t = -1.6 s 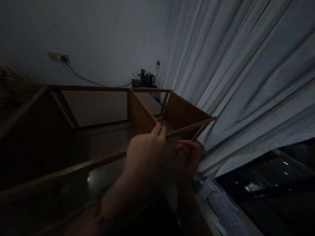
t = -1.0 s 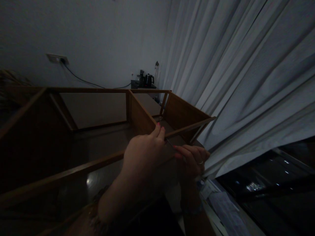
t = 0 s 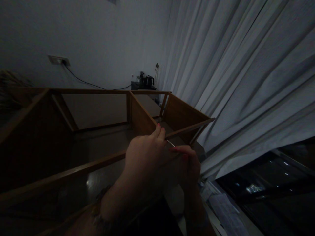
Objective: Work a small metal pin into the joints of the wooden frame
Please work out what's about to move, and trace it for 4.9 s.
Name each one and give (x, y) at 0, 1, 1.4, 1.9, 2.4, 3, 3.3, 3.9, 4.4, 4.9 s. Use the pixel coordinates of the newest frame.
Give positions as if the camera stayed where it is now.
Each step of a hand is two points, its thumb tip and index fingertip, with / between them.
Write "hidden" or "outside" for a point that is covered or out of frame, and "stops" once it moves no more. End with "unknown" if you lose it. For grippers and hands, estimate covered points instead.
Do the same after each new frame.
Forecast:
right hand: (183, 155)/(174, 151) (184, 148)/(183, 143) (180, 149)/(179, 151) (179, 145)/(184, 134) (178, 156)/(177, 148) (175, 159)/(176, 148) (175, 152)/(173, 153) (183, 145)/(179, 139) (181, 148)/(176, 143) (178, 148)/(182, 159)

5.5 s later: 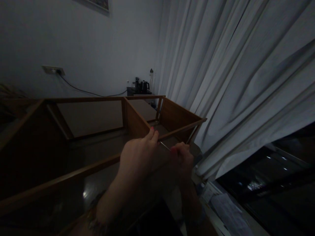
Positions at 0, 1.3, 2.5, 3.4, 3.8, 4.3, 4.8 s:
small metal hex key: (165, 146) (167, 148) (166, 146) (179, 152) (174, 154) hidden hidden
right hand: (172, 148)/(171, 156) (173, 152)/(173, 141) (171, 147)/(169, 159) (187, 155)/(184, 165) (183, 157)/(181, 167) (171, 149)/(169, 155) (157, 150)/(157, 152)

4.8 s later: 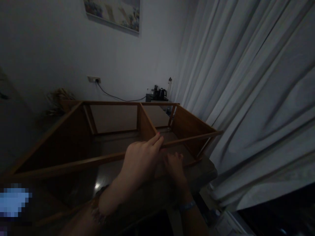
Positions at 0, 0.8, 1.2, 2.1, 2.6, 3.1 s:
right hand: (165, 157)/(165, 159) (174, 152)/(165, 149) (173, 151)/(163, 150) unknown

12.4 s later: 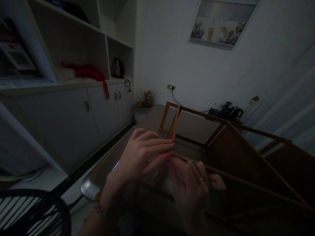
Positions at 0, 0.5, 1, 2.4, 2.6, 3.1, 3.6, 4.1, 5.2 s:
left hand: (167, 154)/(175, 146) (166, 153)/(174, 146) (166, 155)/(175, 146) (163, 157)/(162, 155) (164, 156)/(162, 155) (165, 157)/(163, 158) (163, 157)/(163, 156) stops
right hand: (171, 158)/(171, 162) (173, 157)/(180, 156) (172, 156)/(184, 154) (177, 177)/(170, 163) (177, 178)/(172, 163) (176, 176)/(172, 162) (174, 180)/(171, 162) stops

